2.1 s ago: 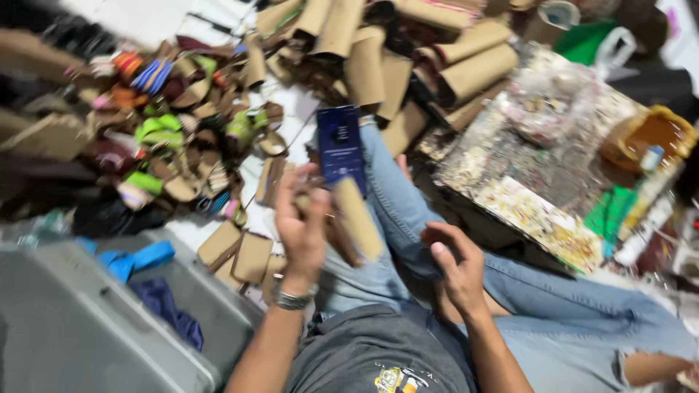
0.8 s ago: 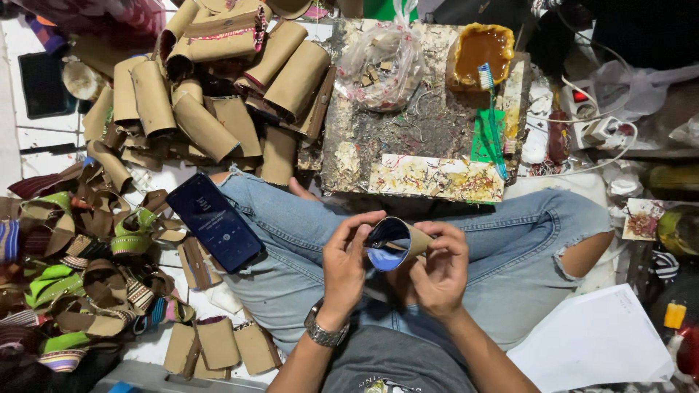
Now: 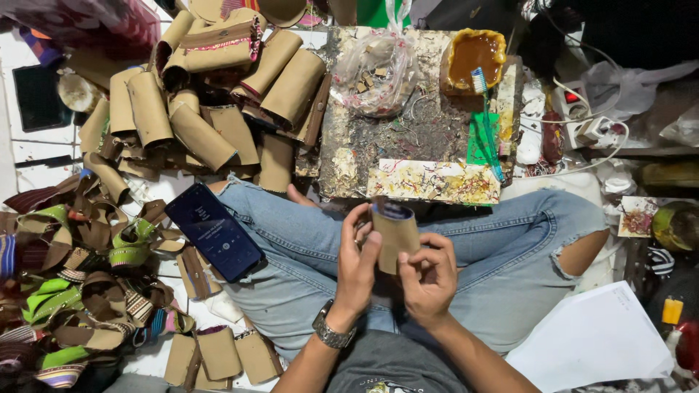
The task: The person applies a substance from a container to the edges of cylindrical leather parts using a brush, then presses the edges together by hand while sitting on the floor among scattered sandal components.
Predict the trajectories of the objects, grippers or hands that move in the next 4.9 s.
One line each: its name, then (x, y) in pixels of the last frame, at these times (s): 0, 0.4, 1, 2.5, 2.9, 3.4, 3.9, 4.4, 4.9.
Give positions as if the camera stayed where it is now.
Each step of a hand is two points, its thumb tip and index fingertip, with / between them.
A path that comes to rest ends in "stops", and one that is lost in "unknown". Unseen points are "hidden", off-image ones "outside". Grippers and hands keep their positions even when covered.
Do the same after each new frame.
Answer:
tan leather tube with blue lining: (394, 235) (376, 181) (355, 182) stops
teal toothbrush: (488, 123) (488, 123) (488, 123) (488, 123) (488, 123) (509, 107) (521, 93) (540, 94) (528, 111)
small tan leather tab: hidden hidden hidden (392, 193) (412, 233) (405, 244) (404, 239) stops
left hand: (377, 235)/(366, 208) (359, 207)/(348, 179) (348, 203)/(338, 176) (390, 195)/(388, 189) (407, 233)/(410, 237) (399, 243)/(403, 246) (396, 241)/(397, 239) (393, 237)/(394, 237) (394, 233)/(394, 236)
right hand: (404, 254)/(412, 259) (377, 209)/(385, 203) (385, 108)/(386, 105) (401, 190)/(402, 192) (482, 145)/(500, 129) (505, 134)/(498, 132) (535, 114)/(535, 94) (560, 118)/(556, 100) (543, 134)/(539, 118)

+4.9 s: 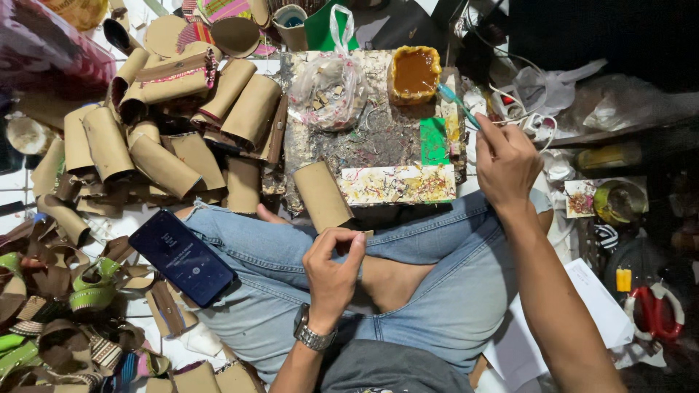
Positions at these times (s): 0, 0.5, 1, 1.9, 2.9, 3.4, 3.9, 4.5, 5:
teal toothbrush: (466, 111) (573, 113) (450, 206) (429, 217) (427, 213) (421, 215) (416, 217) (418, 215) (447, 176)
small tan leather tab: (367, 234) (360, 218) (383, 209) (382, 214) (378, 213) (375, 212) (369, 211) (374, 220) (361, 209)
left hand: (360, 234)/(360, 236) (350, 216)/(352, 216) (372, 206)/(374, 214) (372, 211)/(376, 219) (366, 210)/(371, 216) (365, 209)/(368, 215) (358, 211)/(363, 217) (365, 213)/(370, 219) (351, 206)/(353, 211)
right hand: (483, 131)/(477, 117) (570, 150)/(561, 126) (462, 211)/(452, 200) (445, 220)/(438, 206) (440, 216)/(432, 203) (434, 219)/(429, 206) (429, 221)/(424, 209) (433, 219)/(426, 206) (461, 185)/(457, 176)

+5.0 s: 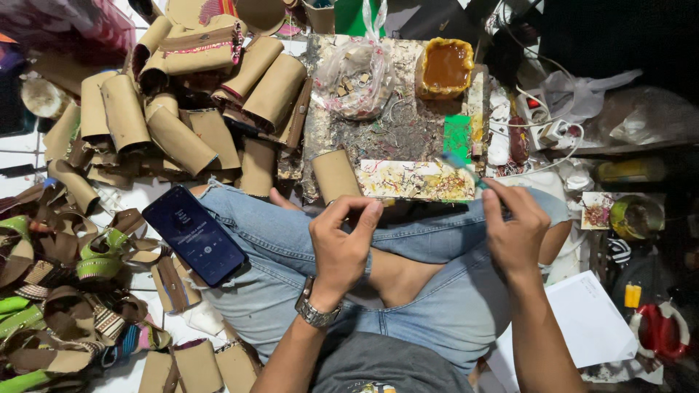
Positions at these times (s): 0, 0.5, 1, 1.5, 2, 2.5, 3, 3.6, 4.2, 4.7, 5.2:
tan leather tube with blue lining: (336, 178) (336, 178) (336, 178) (336, 178) (336, 178) (336, 178) (340, 187) (358, 209) (361, 229) (365, 233) (367, 236)
teal toothbrush: (475, 177) (482, 107) (473, 110) (472, 116) stops
small tan leather tab: (388, 203) (371, 204) (378, 210) (379, 208) (390, 218) (392, 223) (374, 201) (400, 226) (414, 235) (395, 246) (394, 244)
left hand: (378, 199)/(379, 205) (361, 204)/(363, 207) (370, 210)/(370, 215) (370, 208)/(373, 211) (381, 215)/(384, 221) (385, 223)/(379, 226) (336, 204)/(315, 188) (375, 237)/(346, 211) (370, 238)/(343, 206) (359, 235)/(356, 200) (350, 226)/(354, 191)
right hand: (486, 188)/(483, 178) (495, 127)/(491, 115) (480, 129)/(481, 125) (446, 167)/(440, 162) (389, 225)/(381, 219) (384, 224)/(378, 218) (375, 206)/(374, 206) (401, 230)/(395, 232) (420, 239)/(416, 242) (396, 247)/(394, 245) (397, 245)/(395, 246)

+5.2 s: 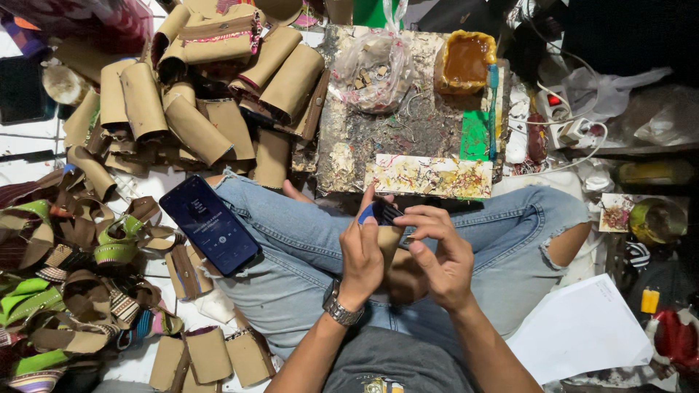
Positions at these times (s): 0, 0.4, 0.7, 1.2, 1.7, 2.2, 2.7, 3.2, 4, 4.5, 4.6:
tan leather tube with blue lining: (383, 230) (391, 229) (395, 230) (399, 237) stops
small tan leather tab: (411, 240) (408, 228) (408, 221) (395, 218) (393, 219) (393, 217) (393, 217) (391, 217) (391, 218) (387, 218) (385, 218)
left hand: (366, 220)/(370, 185) (373, 217)/(378, 190) (377, 217)/(387, 205) (384, 224)/(399, 211) (386, 225)/(403, 208) (384, 223)/(402, 208) (384, 224)/(400, 209) (384, 224)/(398, 207) (382, 228)/(398, 209) (377, 226)/(394, 206) (376, 223)/(393, 203)
right hand: (414, 241)/(411, 242) (413, 231)/(411, 232) (415, 223)/(415, 224) (401, 223)/(401, 221) (399, 222)/(401, 222) (400, 221)/(407, 223) (399, 220)/(413, 224) (396, 218)/(416, 224) (395, 219)/(418, 221) (397, 221)/(415, 215) (396, 221)/(415, 214)

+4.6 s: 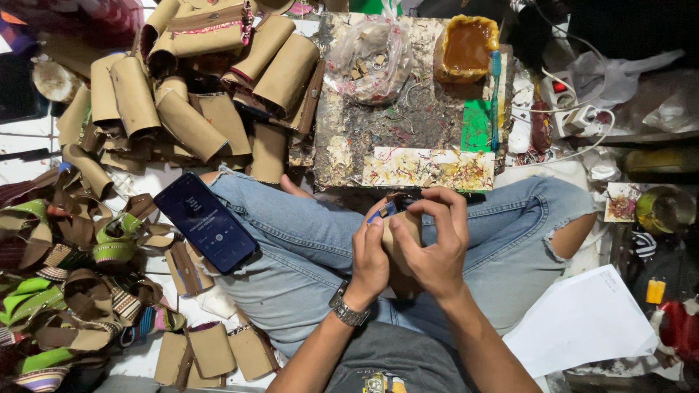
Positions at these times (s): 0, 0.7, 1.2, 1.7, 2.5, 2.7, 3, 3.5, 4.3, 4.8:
tan leather tube with blue lining: (401, 233) (405, 230) (393, 230) (392, 227) (401, 229) (389, 221) (372, 222) (373, 223) (162, 284) (132, 250)
left hand: (374, 218)/(392, 197) (383, 226)/(401, 201) (366, 220)/(381, 193) (359, 228)/(378, 192) (389, 242)/(387, 202) (371, 234)/(377, 201) (350, 232)/(360, 201) (345, 254)/(342, 203) (133, 321)/(123, 295) (112, 279)/(81, 265)
right hand: (394, 217)/(414, 209) (394, 213)/(425, 194) (400, 231)/(421, 193) (382, 257)/(406, 208) (389, 256)/(415, 212) (382, 257)/(411, 209) (383, 263)/(404, 216) (381, 247)/(394, 211) (377, 243)/(384, 210) (377, 242)/(385, 210)

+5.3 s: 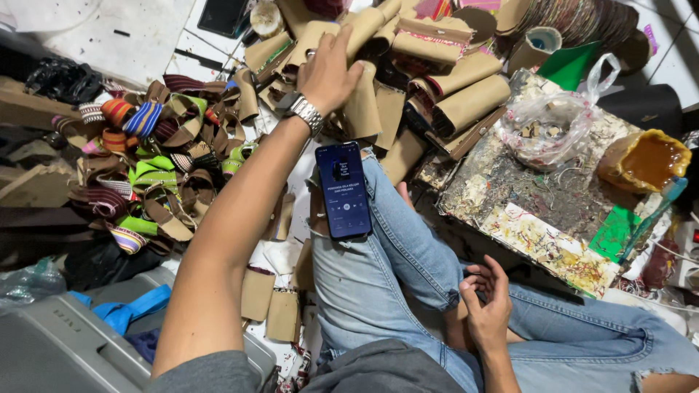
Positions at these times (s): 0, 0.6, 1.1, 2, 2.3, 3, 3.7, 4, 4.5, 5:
tan leather tube with blue lining: (282, 216) (282, 216) (271, 211) (478, 314) (503, 304) (509, 294) (491, 256) (513, 213) (506, 207) (515, 209)
left hand: (364, 63)/(350, 24) (248, 175)/(242, 169) (279, 218)/(258, 208) (473, 279)/(503, 277) (503, 286)/(529, 279) (481, 250)/(504, 258) (475, 236)/(490, 231) (510, 209)/(497, 195) (505, 196)/(491, 180) (569, 280)/(572, 274)
right hand: (465, 284)/(486, 259) (465, 280)/(481, 258) (467, 281)/(483, 260) (496, 333)/(516, 288) (510, 333)/(528, 297) (501, 312)/(528, 294) (539, 281)/(542, 268) (554, 257)/(558, 251) (561, 262)/(560, 259) (559, 273)/(561, 271)

